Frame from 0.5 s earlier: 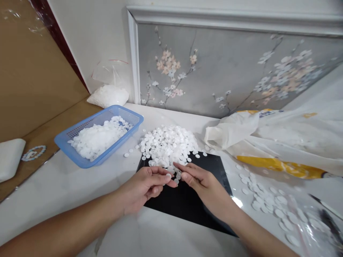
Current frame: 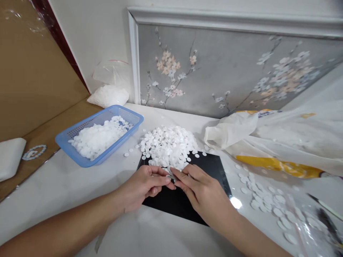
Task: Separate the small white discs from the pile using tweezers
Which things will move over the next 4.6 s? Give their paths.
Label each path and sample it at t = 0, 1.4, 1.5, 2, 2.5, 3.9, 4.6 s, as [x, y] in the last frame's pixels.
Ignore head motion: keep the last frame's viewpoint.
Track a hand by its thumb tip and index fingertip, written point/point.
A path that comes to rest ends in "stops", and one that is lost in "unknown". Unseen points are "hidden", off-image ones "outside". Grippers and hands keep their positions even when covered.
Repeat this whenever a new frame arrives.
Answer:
small metal snip-style tweezers: [173, 176] [174, 176] [173, 177] [188, 179] [192, 173] [188, 174] [190, 184]
left hand: [173, 178]/[169, 178] [172, 177]/[170, 178] [173, 178]/[171, 179] [155, 151]/[152, 163] [169, 180]/[175, 180] [166, 179]/[170, 178] [164, 178]/[162, 180]
right hand: [180, 179]/[170, 170] [181, 179]/[170, 170] [180, 180]/[170, 171] [179, 178]/[180, 182] [182, 171]/[177, 176] [183, 172]/[180, 173] [180, 181]/[174, 180]

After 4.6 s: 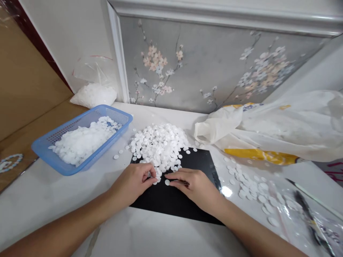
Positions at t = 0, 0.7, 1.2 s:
small metal snip-style tweezers: [182, 183] [187, 175] [183, 173]
small white disc: [155, 181] [158, 181] [162, 181]
left hand: [156, 179]/[154, 181] [161, 179]/[153, 181] [166, 179]/[163, 184]
right hand: [172, 180]/[166, 180] [169, 178]/[173, 182] [169, 173]/[172, 179]

